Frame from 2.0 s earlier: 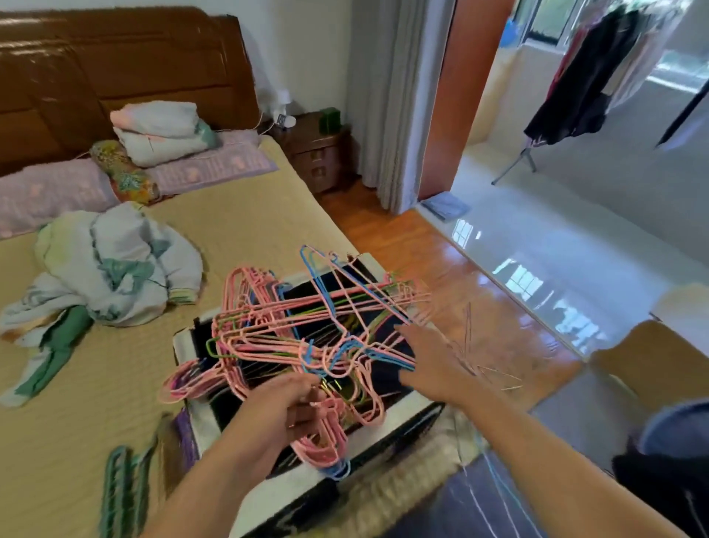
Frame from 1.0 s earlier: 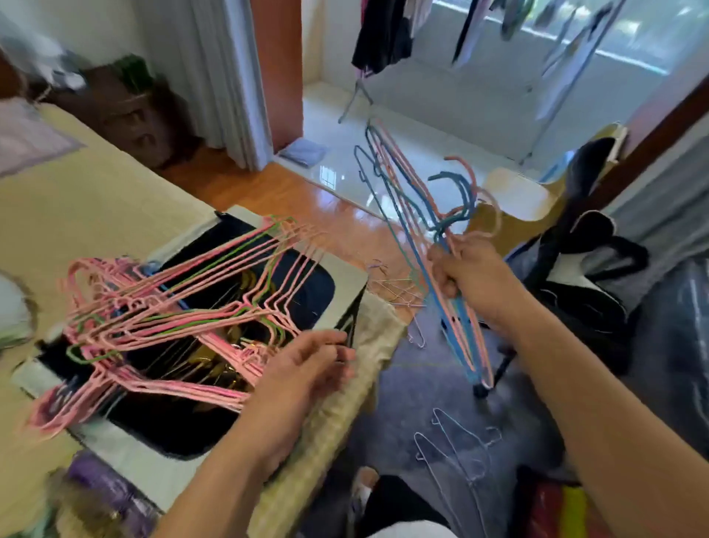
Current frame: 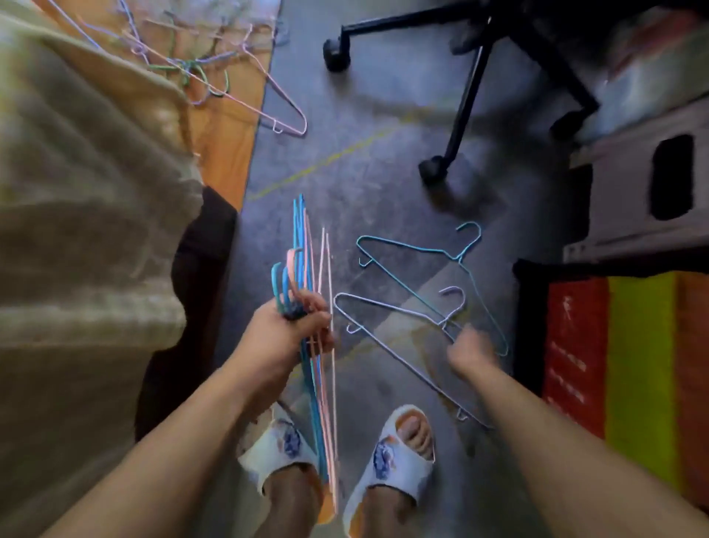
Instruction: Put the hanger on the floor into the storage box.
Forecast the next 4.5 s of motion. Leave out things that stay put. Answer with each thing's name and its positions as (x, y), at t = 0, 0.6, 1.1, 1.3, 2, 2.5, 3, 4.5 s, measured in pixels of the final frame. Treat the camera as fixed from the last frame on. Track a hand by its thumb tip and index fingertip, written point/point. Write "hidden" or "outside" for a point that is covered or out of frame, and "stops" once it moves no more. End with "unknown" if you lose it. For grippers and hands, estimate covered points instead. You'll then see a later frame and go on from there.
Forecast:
bunch of blue and pink hangers: (315, 344) (295, 254) (277, 274) (255, 162) outside outside (41, 17) outside
teal wire hanger: (434, 277) (418, 276) (379, 168) (308, 9) hidden hidden hidden hidden
pale blue wire hanger: (412, 344) (412, 281) (374, 191) (313, 103) hidden hidden hidden hidden
pink wire hanger: (227, 80) (227, 80) (227, 80) (227, 80) (227, 80) (227, 80) (228, 86) outside
left hand: (324, 320)/(324, 310) (301, 254)/(307, 248) (292, 243)/(292, 219) (304, 134)/(292, 101) outside outside outside outside
right hand: (452, 345)/(457, 344) (457, 277)/(461, 270) (398, 263)/(391, 236) (320, 189)/(305, 118) outside outside (236, 60)/(236, 61) outside

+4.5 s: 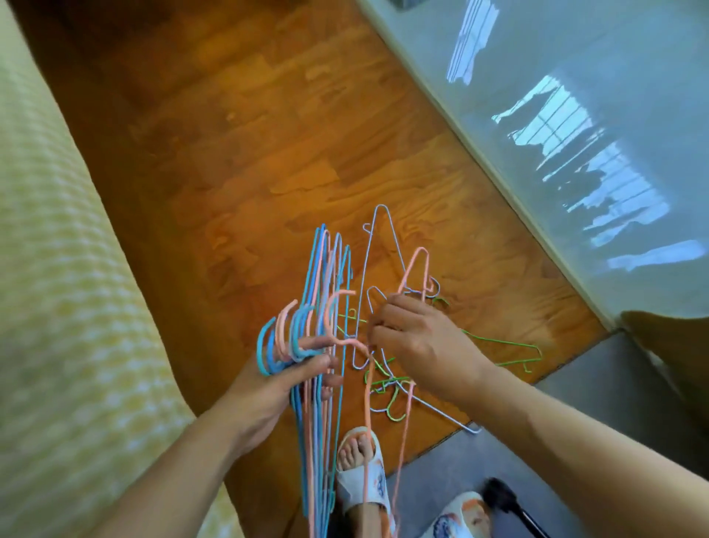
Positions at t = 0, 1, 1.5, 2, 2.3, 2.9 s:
bunch of blue and pink hangers: (316, 372) (315, 356) (310, 363) (305, 371) (319, 361) (271, 389)
pink wire hanger: (397, 372) (322, 355) (317, 359) (312, 364) (322, 353) (288, 378)
green wire hanger: (465, 353) (465, 353) (457, 358) (545, 328) (550, 314) (527, 351)
light green wire hanger: (388, 372) (388, 372) (388, 372) (454, 345) (467, 337) (430, 302)
pale blue wire hanger: (379, 266) (379, 266) (379, 266) (417, 282) (431, 290) (359, 296)
left hand: (335, 364)/(334, 343) (320, 346)/(322, 342) unknown
right hand: (380, 325)/(376, 337) (428, 354)/(435, 349) (449, 338)/(452, 330) (524, 303)/(513, 302) (530, 285)/(524, 295) (555, 324)/(546, 339)

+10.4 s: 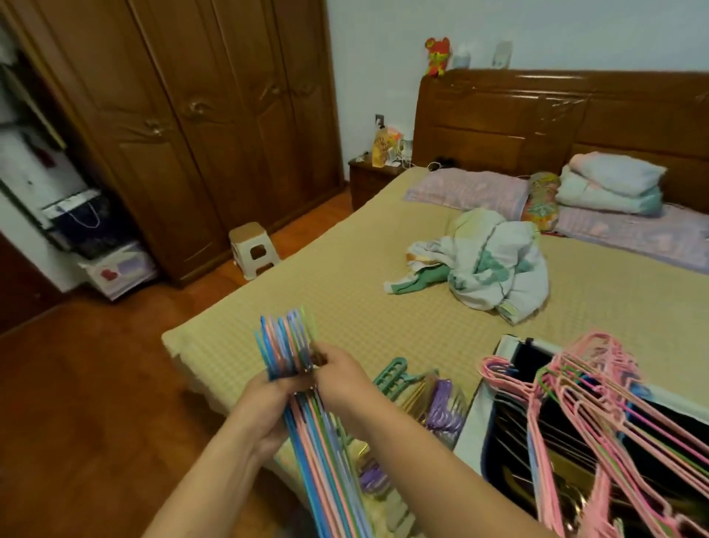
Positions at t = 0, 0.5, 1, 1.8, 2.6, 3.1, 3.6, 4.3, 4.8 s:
bunch of blue and pink hangers: (310, 427) (360, 389) (412, 394) (403, 409) (330, 355) (259, 351) (278, 348) (288, 341) (288, 341)
bunch of pink and green hangers: (637, 449) (637, 449) (637, 449) (676, 483) (482, 279) (337, 339) (340, 347) (352, 359) (352, 359)
left hand: (320, 384)/(324, 362) (358, 323)/(374, 315) (443, 348)/(448, 338) (467, 373)/(465, 362) (359, 309)/(360, 299) (274, 321)/(280, 318) (296, 348)/(299, 345) (291, 340)/(302, 336) (429, 386)/(439, 391)
right hand: (312, 380)/(292, 359) (342, 301)/(362, 314) (665, 522)/(653, 483) (683, 529)/(676, 530) (475, 233)/(476, 233) (327, 326)/(331, 323) (340, 339)/(345, 348) (351, 355)/(351, 360) (567, 419)/(553, 415)

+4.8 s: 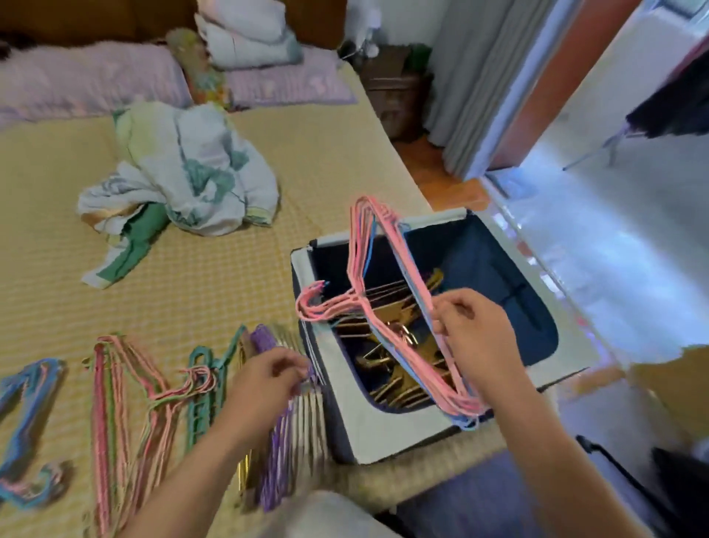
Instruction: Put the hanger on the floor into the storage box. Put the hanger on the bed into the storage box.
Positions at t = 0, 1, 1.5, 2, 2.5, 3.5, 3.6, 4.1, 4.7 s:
bunch of mostly pink hangers: (393, 311) (347, 274) (144, 438) (102, 453) (110, 454) stops
gold metal hanger: hidden (435, 328) (435, 328) (435, 328) (435, 328) (435, 328) (435, 328) (416, 341) (426, 325)
stack of gold metal hangers: (408, 383) (408, 383) (408, 383) (408, 383) (408, 383) (408, 383) (408, 383) (433, 377) (435, 384)
left hand: (288, 379)/(304, 375) (386, 281)/(370, 279) (137, 494)/(133, 481) (71, 496)/(80, 495) (94, 482)/(113, 508) (415, 330)/(422, 331) (417, 342)/(417, 339) (422, 376)/(411, 367) (430, 384)/(409, 362)
right hand: (438, 307)/(429, 313) (411, 291)/(403, 268) (197, 437)/(191, 419) (123, 456)/(125, 439) (124, 460)/(140, 417) (454, 308)/(446, 309) (449, 308)/(443, 311) (442, 347)/(421, 333) (443, 333)/(428, 322)

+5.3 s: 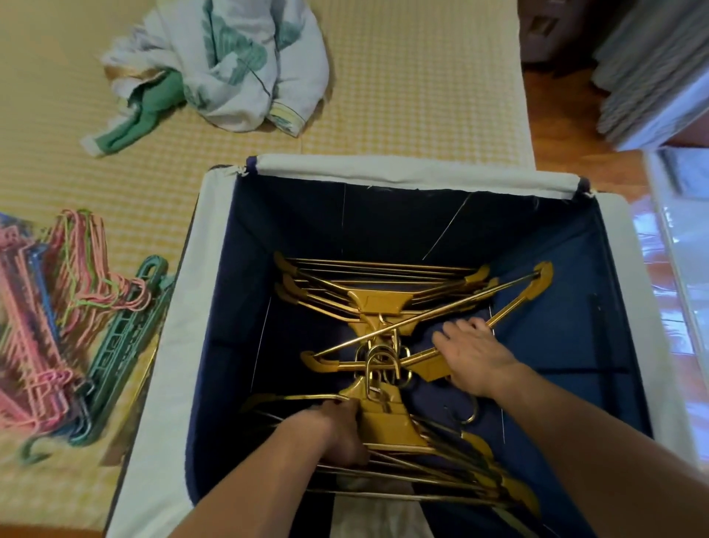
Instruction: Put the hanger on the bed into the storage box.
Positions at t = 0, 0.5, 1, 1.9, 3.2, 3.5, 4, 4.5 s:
gold metal hanger: (430, 342) (417, 355) (393, 302) (386, 315) (378, 303) (378, 304) (386, 298) (389, 292)
left hand: (370, 457)/(360, 396) (374, 458)/(379, 421) (373, 461)/(373, 412) (345, 449)/(357, 418) (337, 454)/(350, 415) (347, 448)/(354, 395) (343, 450)/(343, 414) (335, 445)/(345, 395)
right hand: (451, 367)/(435, 338) (442, 376)/(423, 353) (392, 332)/(385, 293) (431, 337)/(393, 283) (432, 310)/(401, 277) (425, 305)/(410, 288) (430, 301)/(423, 297) (428, 303)/(421, 297)

